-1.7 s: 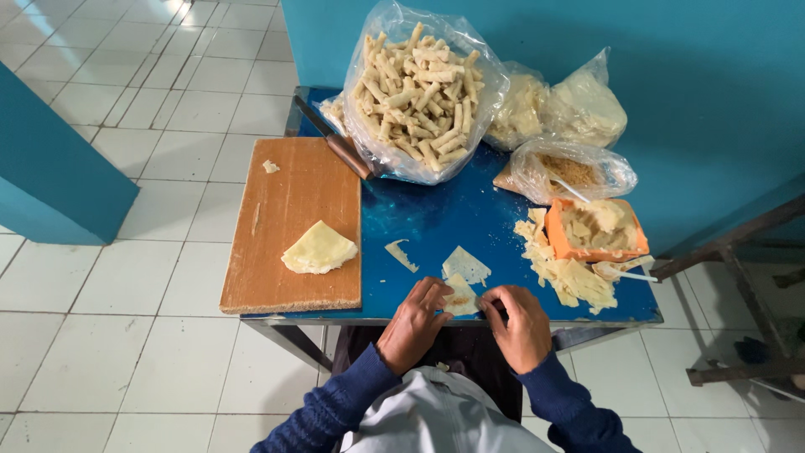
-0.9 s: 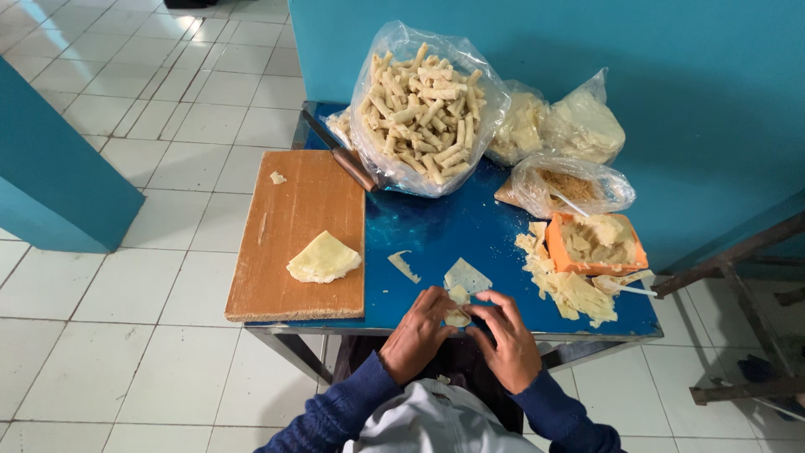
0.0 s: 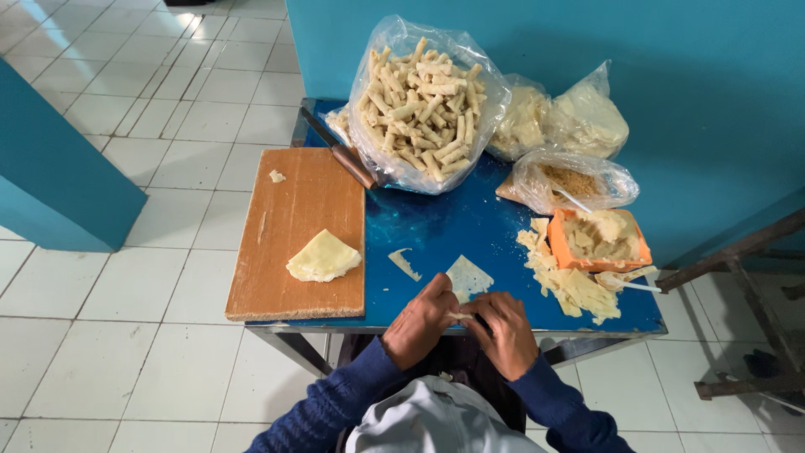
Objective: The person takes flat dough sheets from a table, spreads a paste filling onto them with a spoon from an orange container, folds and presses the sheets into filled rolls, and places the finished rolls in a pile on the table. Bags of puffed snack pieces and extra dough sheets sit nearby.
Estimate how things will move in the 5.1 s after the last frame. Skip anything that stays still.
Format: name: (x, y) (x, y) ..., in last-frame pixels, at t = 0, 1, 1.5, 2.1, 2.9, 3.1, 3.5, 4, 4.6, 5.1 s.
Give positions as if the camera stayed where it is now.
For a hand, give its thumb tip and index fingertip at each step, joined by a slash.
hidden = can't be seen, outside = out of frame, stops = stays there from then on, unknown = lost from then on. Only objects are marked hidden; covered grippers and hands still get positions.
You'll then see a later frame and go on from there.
pale dough wrapper: (462, 316) (459, 305) (457, 292) (485, 260) hidden hidden hidden hidden hidden hidden
pale dough wrapper: hidden hidden hidden hidden hidden hidden hidden hidden (500, 295) (474, 296)
thin translucent dough wrapper: (469, 277) (469, 277) (469, 277) (469, 277) (480, 283) (498, 279) (468, 290) (468, 290) (468, 290) hidden
left hand: (456, 318)/(452, 309) (453, 312)/(453, 302) (443, 278)/(446, 270) (458, 270)/(454, 265) (470, 267)/(470, 251) (492, 267)/(489, 250) (448, 283)/(444, 263) (445, 294)/(442, 269) (440, 290)/(439, 273) (462, 298)/(448, 284)
right hand: (466, 319)/(465, 308) (473, 311)/(468, 301) (476, 306)/(464, 285) (489, 261)/(480, 263) (569, 204)/(557, 192) (586, 272)/(580, 265) (569, 283)/(573, 277) (587, 280)/(589, 272) (506, 285)/(503, 281) (506, 297)/(504, 287)

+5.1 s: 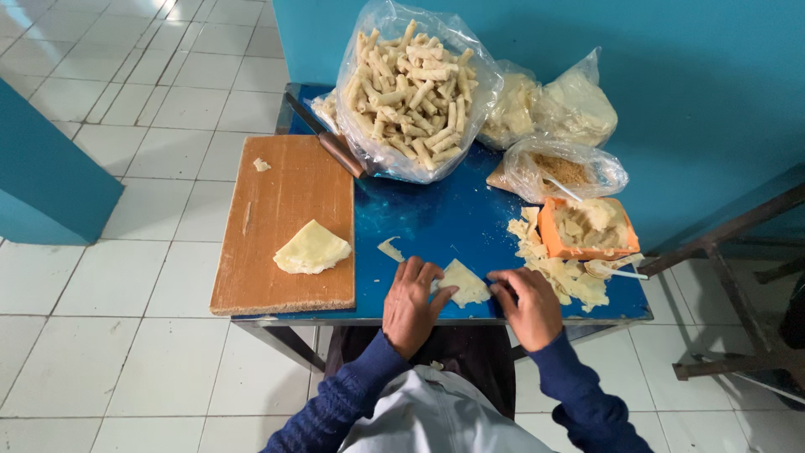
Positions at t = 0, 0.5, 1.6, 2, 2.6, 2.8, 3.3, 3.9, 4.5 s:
white plastic spoon: (560, 186) (560, 186) (557, 179) (554, 177) (572, 182) (570, 181) (557, 182) (530, 236) (472, 294)
left hand: (452, 288)/(439, 274) (435, 296)/(451, 275) (433, 294)/(423, 280) (434, 298)/(426, 290) (434, 291)/(428, 295) (435, 291)/(427, 288) (435, 292)/(428, 280) (435, 295)/(427, 274) (442, 297)/(436, 274)
right hand: (495, 286)/(493, 276) (492, 298)/(498, 297) (566, 185)/(565, 182) (566, 167)/(559, 169) (594, 182)/(588, 178) (592, 181)/(591, 178) (567, 169)/(559, 172) (561, 241)/(550, 231) (509, 308)/(497, 296)

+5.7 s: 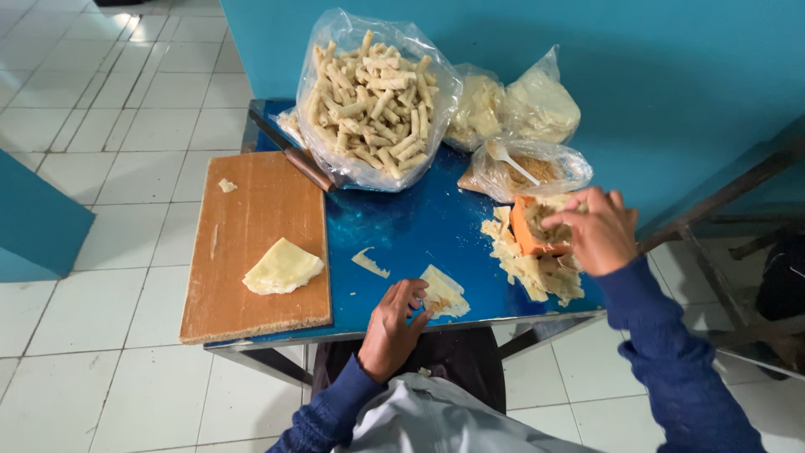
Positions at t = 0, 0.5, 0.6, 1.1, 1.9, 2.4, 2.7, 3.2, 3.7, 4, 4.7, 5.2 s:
left hand: (428, 315)/(424, 286) (428, 316)/(422, 286) (429, 317)/(422, 286) (428, 316)/(423, 286) (416, 309)/(429, 283) (415, 312)/(427, 286) (424, 316)/(428, 294) (438, 328)/(434, 296) (432, 293)/(430, 290) (432, 300)/(433, 296) (432, 294)/(433, 288) (430, 290)/(429, 289)
right hand: (580, 228)/(551, 224) (537, 252)/(543, 242) (536, 251)/(544, 242) (535, 253)/(542, 244) (478, 290)/(439, 277) (481, 310)/(476, 296) (471, 316)/(471, 298) (464, 309)/(459, 306) (449, 289)/(447, 285) (459, 303)/(443, 293) (450, 299)/(447, 293) (450, 299)/(449, 285)

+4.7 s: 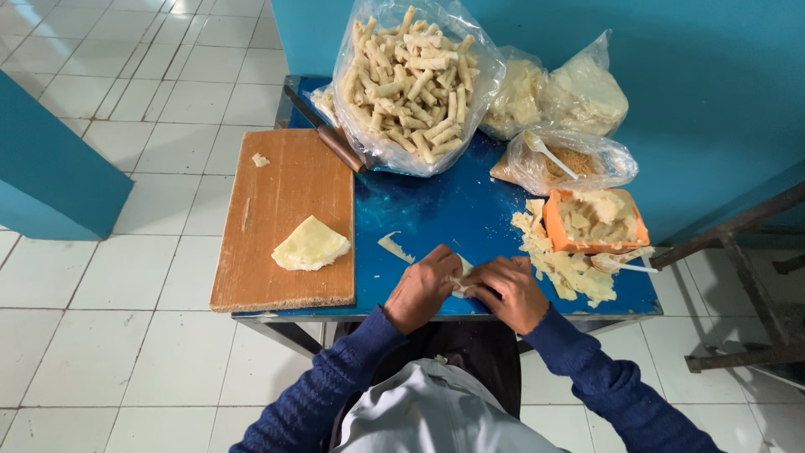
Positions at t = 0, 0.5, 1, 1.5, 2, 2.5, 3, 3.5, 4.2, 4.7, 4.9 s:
pale dough wrapper: (460, 283) (462, 279) (459, 282) (460, 278) (464, 273) (461, 266) (461, 261) (469, 248) (465, 266) (468, 273) (469, 275)
left hand: (454, 283)/(455, 277) (451, 279)/(451, 277) (451, 293)/(452, 273) (454, 272)/(450, 275) (455, 273)/(450, 271) (455, 267)/(452, 263) (446, 280)/(447, 259) (440, 296)/(452, 277) (462, 270)/(462, 261) (460, 271)/(461, 269) (461, 270)/(463, 268)
right hand: (471, 289)/(469, 283) (471, 289)/(471, 276) (469, 278)/(465, 273) (468, 284)/(469, 273) (467, 282)/(468, 264) (476, 273)/(467, 259) (474, 267)/(463, 248) (475, 249)/(470, 234) (479, 278)/(487, 242) (477, 281)/(504, 246) (473, 282)/(498, 241)

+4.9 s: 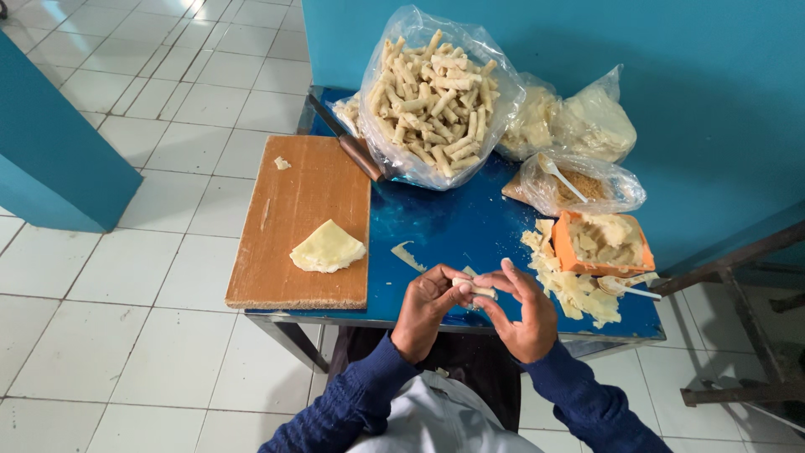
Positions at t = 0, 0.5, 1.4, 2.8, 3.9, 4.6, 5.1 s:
thin translucent dough wrapper: (469, 274) (469, 274) (469, 274) (469, 274) (473, 290) stops
white plastic spoon: (565, 180) (565, 180) (565, 180) (580, 189) (492, 289) (571, 217) (577, 200)
left hand: (467, 285)/(469, 283) (458, 285)/(445, 262) (445, 286)/(439, 280) (440, 294)/(441, 273) (442, 291)/(435, 257) (450, 289)/(452, 259) (440, 286)/(440, 270)
right hand: (478, 297)/(506, 258) (449, 83)/(497, 16) (637, 284)/(619, 263) (602, 186)/(588, 189) (511, 294)/(511, 292) (592, 229)/(589, 233) (502, 299)/(501, 291)

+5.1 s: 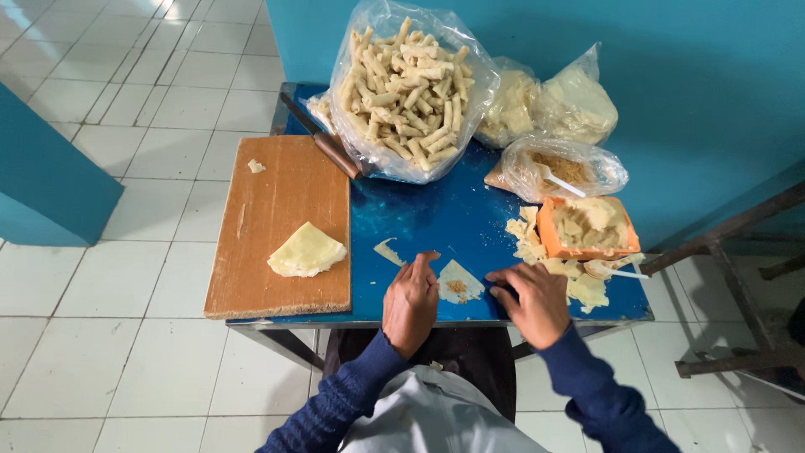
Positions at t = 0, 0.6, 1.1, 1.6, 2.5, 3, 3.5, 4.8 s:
thin translucent dough wrapper: (458, 283) (456, 283) (459, 285) (455, 284) (454, 279) (456, 274) (449, 275) (451, 234)
left hand: (430, 279)/(428, 263) (432, 275)/(433, 249) (448, 283)/(451, 253) (452, 299)/(455, 278) (446, 276)/(448, 275) (453, 280)/(448, 275) (447, 284)/(449, 269) (305, 244)/(273, 230)
right hand: (493, 288)/(491, 280) (483, 284)/(483, 282) (473, 297)/(469, 286) (469, 279)/(474, 276) (459, 287)/(462, 282) (460, 277)/(459, 269) (460, 272)/(462, 269) (460, 232)/(452, 221)

